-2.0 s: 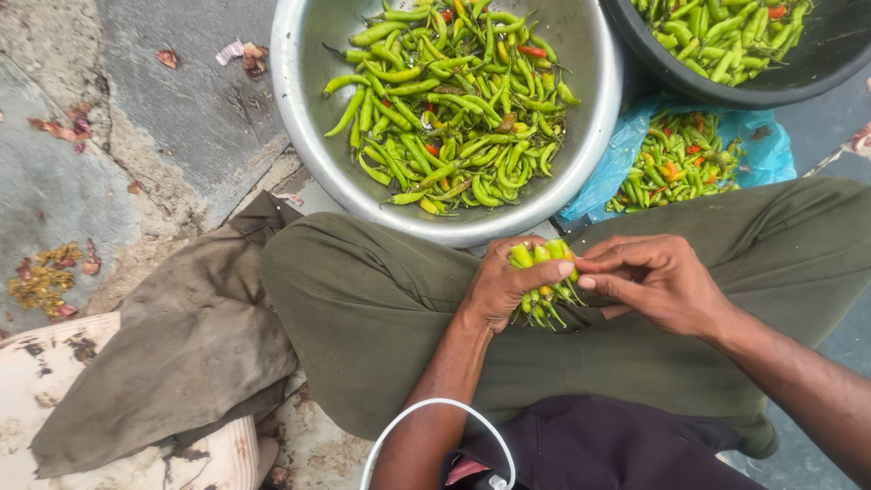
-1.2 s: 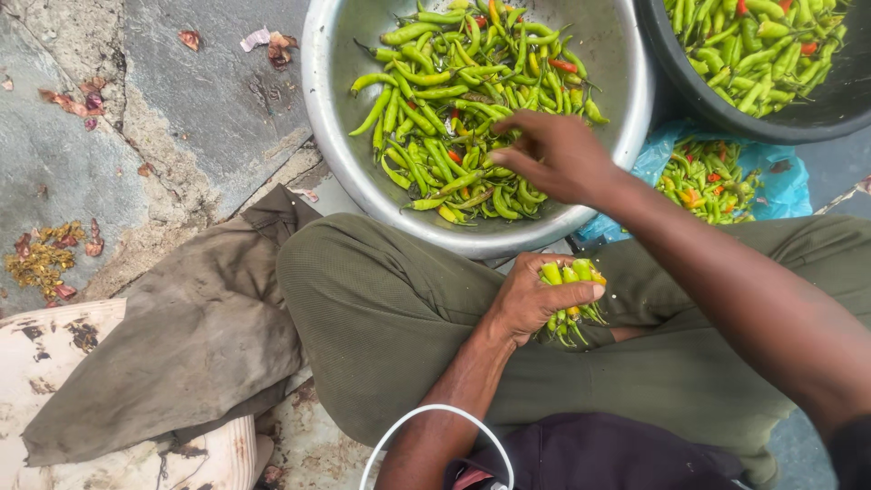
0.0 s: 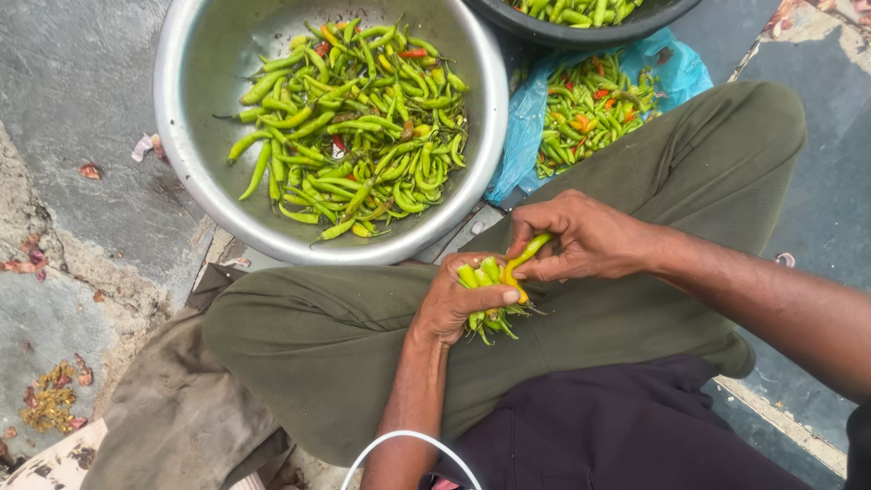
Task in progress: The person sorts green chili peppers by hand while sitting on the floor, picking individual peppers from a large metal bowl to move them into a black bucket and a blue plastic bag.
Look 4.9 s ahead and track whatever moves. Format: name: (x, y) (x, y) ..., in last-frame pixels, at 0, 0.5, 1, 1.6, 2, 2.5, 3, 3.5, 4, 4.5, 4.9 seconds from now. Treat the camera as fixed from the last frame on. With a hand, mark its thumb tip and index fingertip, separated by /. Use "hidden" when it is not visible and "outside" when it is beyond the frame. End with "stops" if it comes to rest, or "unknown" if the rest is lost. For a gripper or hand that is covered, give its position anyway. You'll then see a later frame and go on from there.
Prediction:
bunch of green chilies: (490, 295) (479, 289) (495, 305) (494, 299) (494, 292) (474, 292) (508, 309) (491, 295) (504, 304) (545, 277) outside
yellow-orange chili: (519, 264) (496, 263) (517, 287) (517, 279) (516, 272) hidden hidden hidden hidden hidden hidden
long green chili: (259, 171) (259, 171) (259, 171) (259, 171) (273, 195) (529, 260) (528, 277) (523, 275) (520, 291) hidden hidden
left hand: (514, 296)/(515, 278) (495, 281)/(502, 268) (517, 304)/(520, 292) (515, 295)/(522, 278) (512, 290)/(518, 268) (488, 280)/(499, 265) (528, 323)/(533, 299) (516, 292)/(518, 278) (526, 310)/(528, 294) (560, 265)/(560, 247) outside
right hand: (523, 273)/(523, 253) (552, 234)/(534, 226) (541, 290)/(528, 275) (480, 158)/(468, 131) (258, 184)/(261, 177) (531, 264)/(514, 256) (540, 293)/(535, 278) (553, 266)/(528, 255) (545, 295)/(551, 278) (599, 155)/(622, 153) (604, 131)/(616, 96)

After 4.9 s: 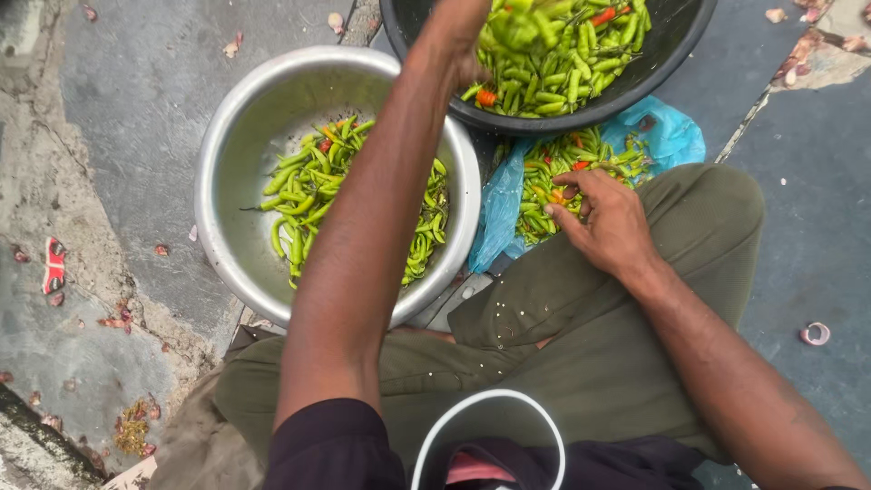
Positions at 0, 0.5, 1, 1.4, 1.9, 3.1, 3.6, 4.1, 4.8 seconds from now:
small bunch of green chilies: hidden hidden hidden hidden (486, 305) (449, 317) (478, 340) (403, 319) (425, 305)
green chili: hidden hidden (408, 174) (434, 295) (488, 306) hidden hidden hidden hidden
left hand: outside/(498, 1) (345, 232)/(352, 209) (331, 244)/(325, 234) (385, 263)/(397, 261) (490, 310)/(490, 311) (450, 306)/(463, 292) (494, 337)/(500, 307) (404, 299)/(415, 291) (301, 203)/(300, 192)
right hand: (549, 212)/(558, 181) (394, 189)/(401, 177) (405, 187)/(420, 174) (450, 285)/(427, 275) (522, 256)/(527, 245) (512, 349)/(490, 339) (506, 344)/(499, 328) (451, 210)/(445, 193) (423, 214)/(418, 215)

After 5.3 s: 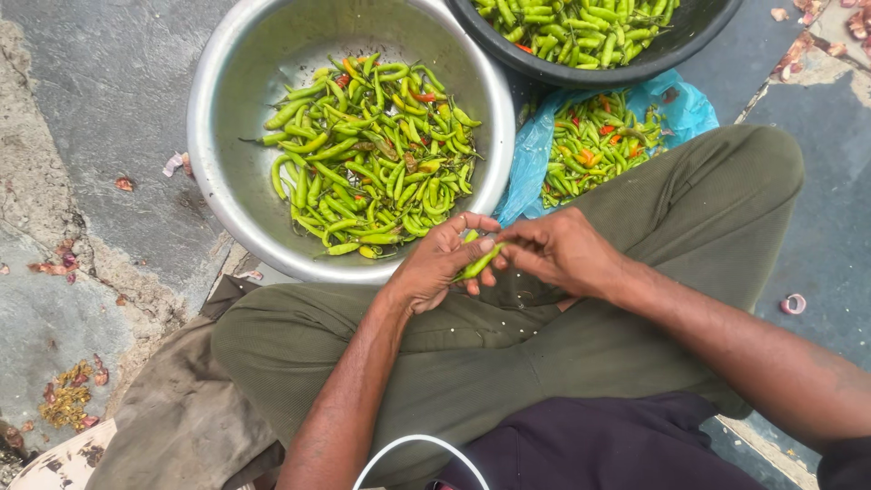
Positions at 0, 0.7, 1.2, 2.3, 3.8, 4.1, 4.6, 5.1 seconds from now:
small bunch of green chilies: (476, 256) (431, 243) (417, 230) (310, 220) (426, 235) (421, 225) (417, 225) (402, 214)
red chili: (426, 97) (399, 87) (434, 169) hidden hidden hidden hidden hidden
left hand: (490, 242)/(495, 232) (446, 228)/(444, 220) (426, 211)/(427, 204) (297, 198)/(293, 192) (443, 220)/(442, 213) (434, 211)/(435, 205) (429, 208)/(426, 204) (417, 191)/(415, 189)
right hand: (504, 255)/(497, 244) (406, 105)/(409, 92) (453, 176)/(449, 171) (354, 184)/(362, 177) (398, 101)/(399, 90) (433, 113)/(433, 109) (424, 117)/(431, 104) (474, 191)/(465, 185)

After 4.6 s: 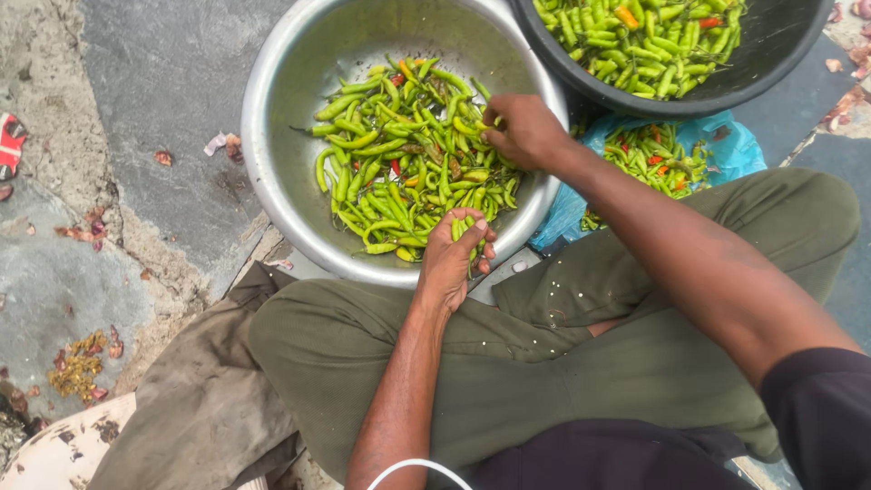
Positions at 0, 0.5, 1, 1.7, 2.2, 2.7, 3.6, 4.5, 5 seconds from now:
small bunch of green chilies: (467, 238) (456, 226) (509, 257) (428, 222) (451, 223) (517, 281) (360, 242) (387, 239) (467, 269)
small green chili: hidden (537, 214) (530, 267) hidden hidden hidden hidden hidden hidden
yellow-green chili: hidden hidden hidden hidden (515, 218) (529, 293) (368, 230) (395, 226) (481, 266)
slender green chili: hidden hidden hidden hidden hidden hidden hidden (479, 210) (556, 253)
left hand: (482, 223)/(478, 218) (474, 205)/(471, 203) (539, 256)/(531, 262) (427, 191)/(437, 193) (476, 201)/(476, 202) (540, 273)/(535, 283) (352, 209)/(356, 203) (382, 206)/(386, 204) (482, 242)/(484, 239)
right hand: (484, 134)/(492, 123) (533, 211)/(522, 204) (542, 259)/(531, 246) (476, 226)/(491, 215) (531, 229)/(522, 220) (564, 238)/(584, 243) (452, 208)/(446, 206) (495, 203)/(465, 201) (558, 262)/(533, 267)

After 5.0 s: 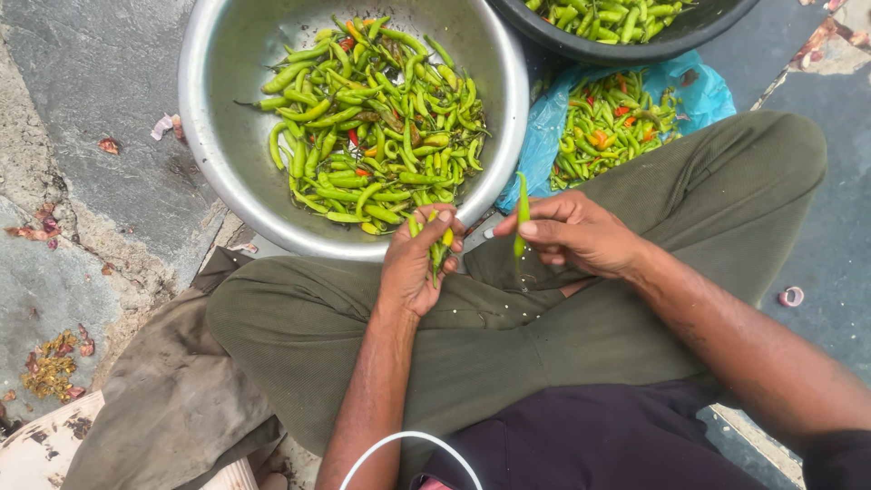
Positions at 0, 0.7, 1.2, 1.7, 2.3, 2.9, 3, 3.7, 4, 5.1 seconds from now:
small bunch of green chilies: (433, 241) (480, 256) (484, 264) (493, 282) (445, 292) (497, 292) (497, 292) (439, 301) (446, 296) (491, 276)
slender green chili: (521, 218) (496, 258) (515, 263) hidden hidden hidden hidden hidden hidden hidden
green chili: hidden hidden hidden hidden (457, 159) (515, 287) hidden hidden hidden hidden
green chili: hidden hidden hidden hidden hidden hidden hidden (401, 187) (458, 170) hidden
left hand: (445, 211)/(448, 209) (502, 238)/(501, 251) (505, 240)/(510, 253) (521, 276)/(518, 283) (441, 255)/(467, 256) (521, 266)/(520, 288) (518, 263)/(520, 285) (414, 250)/(467, 265) (449, 259)/(464, 258) (504, 244)/(520, 246)
right hand: (523, 226)/(499, 233) (509, 249)/(526, 252) (538, 257)/(529, 238) (591, 160)/(623, 157) (475, 177)/(471, 164) (544, 258)/(553, 249) (566, 190)/(587, 186) (412, 197)/(405, 182) (466, 196)/(461, 177) (546, 106)/(553, 69)

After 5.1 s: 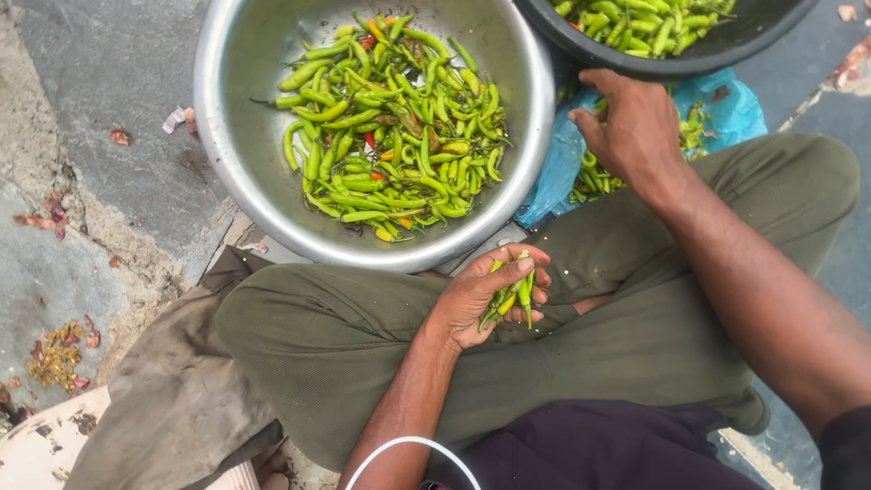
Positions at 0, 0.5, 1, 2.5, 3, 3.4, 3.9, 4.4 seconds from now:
small bunch of green chilies: (510, 291) (493, 290) (444, 273) (489, 287) (524, 319) (517, 298) (491, 304) (475, 285)
green chili: hidden (468, 166) (503, 244) hidden hidden hidden hidden hidden
green chili: hidden hidden hidden (535, 195) (587, 292) (546, 283) (508, 282) hidden
left hand: (525, 259)/(540, 260) (526, 272)/(516, 271) (455, 238)/(453, 243) (509, 262)/(515, 246) (563, 315)/(556, 318) (552, 290)/(547, 292) (498, 272)/(527, 265) (491, 256)/(500, 244)
right hand: (570, 116)/(579, 78) (469, 182)/(483, 157) (531, 250)/(511, 230) (528, 202)/(518, 190) (578, 308)/(560, 305) (583, 266)/(585, 259) (451, 223)/(473, 211) (538, 222)/(520, 208)

